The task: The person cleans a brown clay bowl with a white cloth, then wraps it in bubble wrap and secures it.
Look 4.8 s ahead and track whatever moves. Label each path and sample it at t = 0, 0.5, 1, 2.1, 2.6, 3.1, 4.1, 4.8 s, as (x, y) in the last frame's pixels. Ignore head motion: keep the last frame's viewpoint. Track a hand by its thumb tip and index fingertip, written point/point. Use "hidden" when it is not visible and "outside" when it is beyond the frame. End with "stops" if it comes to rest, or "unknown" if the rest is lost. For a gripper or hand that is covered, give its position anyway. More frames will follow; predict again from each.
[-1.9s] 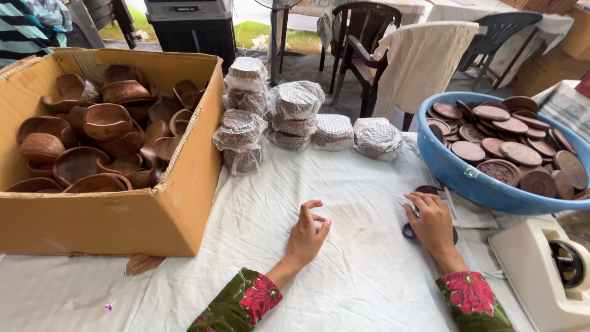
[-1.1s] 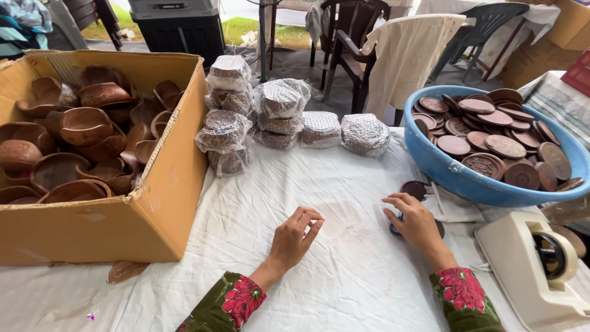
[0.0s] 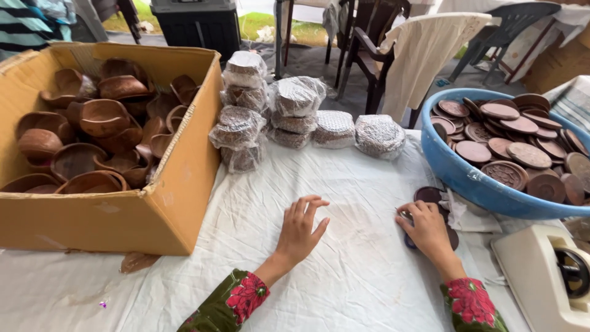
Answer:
brown bowl with notched rim: (124, 165) (128, 171) (132, 178) (197, 104) (355, 211) (354, 207) (354, 207) (339, 163)
white cloth: (472, 217) (472, 217) (472, 217) (472, 217) (472, 217) (487, 219) (337, 221) (352, 146)
left hand: (328, 220)/(325, 202) (148, 158)/(124, 116) (149, 183)/(127, 161) (199, 112)/(151, 33) (338, 224)/(361, 211) (318, 210)/(310, 193) (319, 210)/(314, 195) (342, 145)/(322, 121)
right hand: (397, 220)/(400, 213) (392, 218)/(393, 206) (388, 219)/(391, 204) (388, 224)/(390, 209) (390, 222)/(391, 208) (446, 210)/(441, 197) (346, 225)/(347, 218) (365, 138)/(352, 146)

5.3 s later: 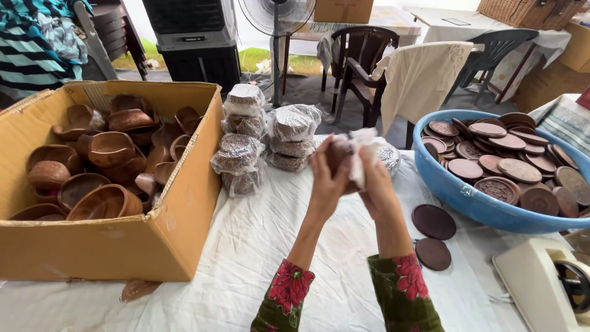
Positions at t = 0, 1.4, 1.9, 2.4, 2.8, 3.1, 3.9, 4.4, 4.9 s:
brown bowl with notched rim: (341, 164) (335, 163) (320, 164) (323, 165) (353, 181) (344, 170) (326, 205) (333, 208) (330, 204)
white cloth: (361, 155) (353, 158) (326, 169) (347, 168) (374, 170) (368, 151) (329, 192) (336, 213) (341, 232)
left hand: (353, 162)/(331, 137) (346, 163)/(328, 138) (302, 152)/(329, 149) (325, 154)/(317, 139) (366, 197)/(352, 160) (351, 172)/(334, 146) (308, 192)/(333, 189) (323, 194)/(338, 187) (328, 201)/(326, 184)
right hand: (366, 150)/(353, 151) (361, 155)/(352, 147) (317, 185)/(323, 186) (340, 161)/(337, 181) (372, 151)/(353, 157) (365, 150)/(352, 151) (338, 199)/(344, 190) (341, 215)/(343, 210) (344, 219)/(339, 217)

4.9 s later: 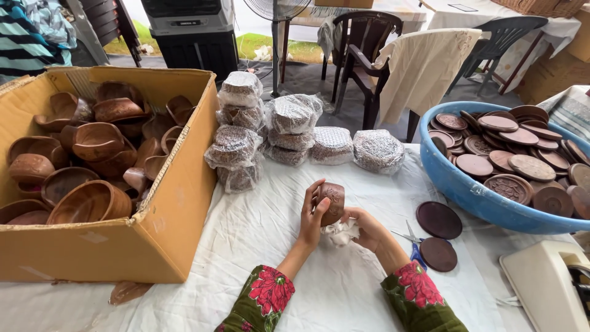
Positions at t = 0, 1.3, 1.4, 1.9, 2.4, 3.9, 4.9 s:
brown bowl with notched rim: (329, 204) (335, 211) stops
white cloth: (340, 232) (348, 219) (349, 218) (351, 224) (341, 226) (334, 230) (345, 222)
left hand: (326, 201)/(325, 182) (324, 200)/(333, 187) stops
right hand: (343, 218)/(338, 216) (343, 215)/(341, 204) (345, 213)/(343, 202) (352, 207)/(343, 198) (341, 226)/(340, 220) (339, 231)/(334, 227) (348, 203)/(343, 201)

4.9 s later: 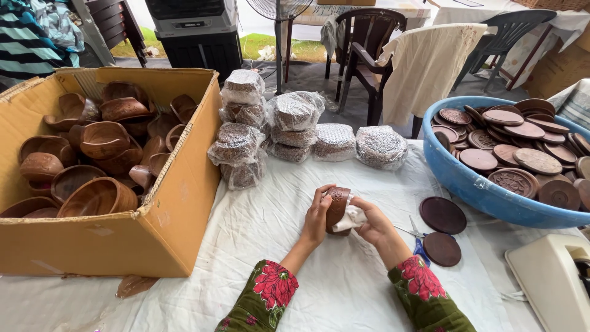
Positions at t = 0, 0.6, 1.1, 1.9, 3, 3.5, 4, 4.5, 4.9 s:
brown bowl with notched rim: (338, 210) (326, 207) (361, 213) (356, 215) (354, 213) (346, 213) (349, 215) stops
white cloth: (349, 218) (337, 223) (364, 187) (355, 199) (362, 188) (360, 198) (375, 183) (345, 215) (344, 216)
left hand: (326, 196)/(335, 186) (318, 194)/(329, 185) (373, 233)/(345, 188) (367, 237)/(335, 190) (371, 235)/(340, 195) (366, 224)/(339, 191) (370, 234)/(332, 190) stops
right hand: (352, 199)/(348, 197) (345, 223)/(346, 215) (367, 190)/(364, 173) (367, 209)/(348, 193) (358, 194)/(369, 177) (351, 200)/(352, 194) (375, 185)/(384, 182) (349, 215)/(348, 208) (357, 222)/(345, 225)

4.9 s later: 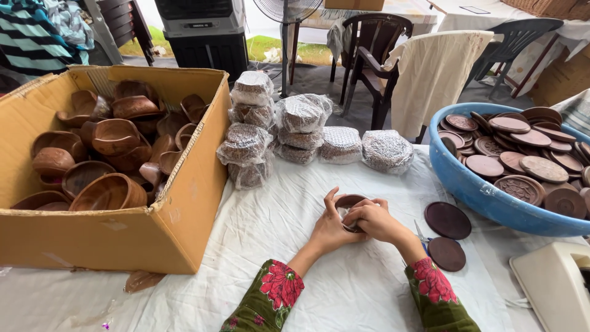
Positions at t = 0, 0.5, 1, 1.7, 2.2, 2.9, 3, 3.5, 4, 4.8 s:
brown bowl with notched rim: (352, 214) (355, 215) (362, 236) (334, 231) stops
white cloth: (345, 216) (399, 187) (446, 167) (482, 178) (442, 163) (373, 163) (384, 160) (361, 166) (321, 178) (361, 169)
round brown coaster: (447, 254) (447, 254) (447, 254) (445, 253) (395, 193) (368, 181) (383, 181) (359, 184) stops
blue-handled scissors: (424, 243) (424, 243) (424, 243) (413, 236) (414, 247) stops
left hand: (367, 236)/(334, 186) (369, 238)/(338, 188) (353, 222)/(353, 213) (454, 278)/(460, 244) (378, 171)/(406, 167) (359, 163)/(375, 149) (374, 167)/(374, 150) (344, 155)/(369, 155) (288, 151)/(323, 135) (371, 190)/(343, 142)
right hand: (358, 222)/(346, 225) (415, 183)/(404, 183) (470, 170)/(458, 157) (496, 179)/(497, 167) (464, 165)/(460, 144) (384, 176)/(380, 154) (400, 168)/(393, 146) (374, 175)/(372, 161) (330, 207)/(318, 187) (375, 177)/(358, 172)

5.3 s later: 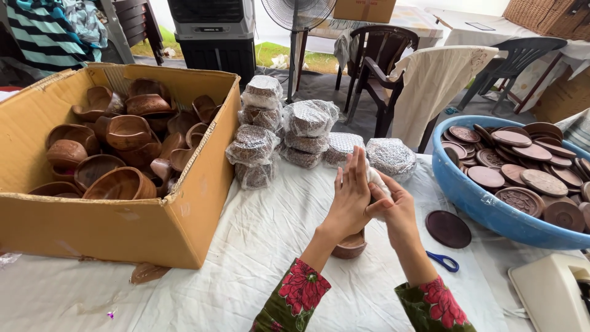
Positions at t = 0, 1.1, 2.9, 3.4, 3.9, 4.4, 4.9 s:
white cloth: (379, 187) (450, 169) outside (478, 170) (477, 167) (451, 156) (321, 176)
left hand: (392, 207)/(357, 152) (341, 248)/(353, 204) (360, 187)/(349, 149) (355, 185)/(346, 154) (357, 185)/(349, 155) (362, 167)/(362, 149) (303, 159)/(335, 147)
right hand: (373, 185)/(371, 170) (457, 165)/(469, 149) outside (469, 185)/(473, 163) (475, 179)/(486, 165) (441, 161)/(443, 152) (326, 195)/(319, 167)

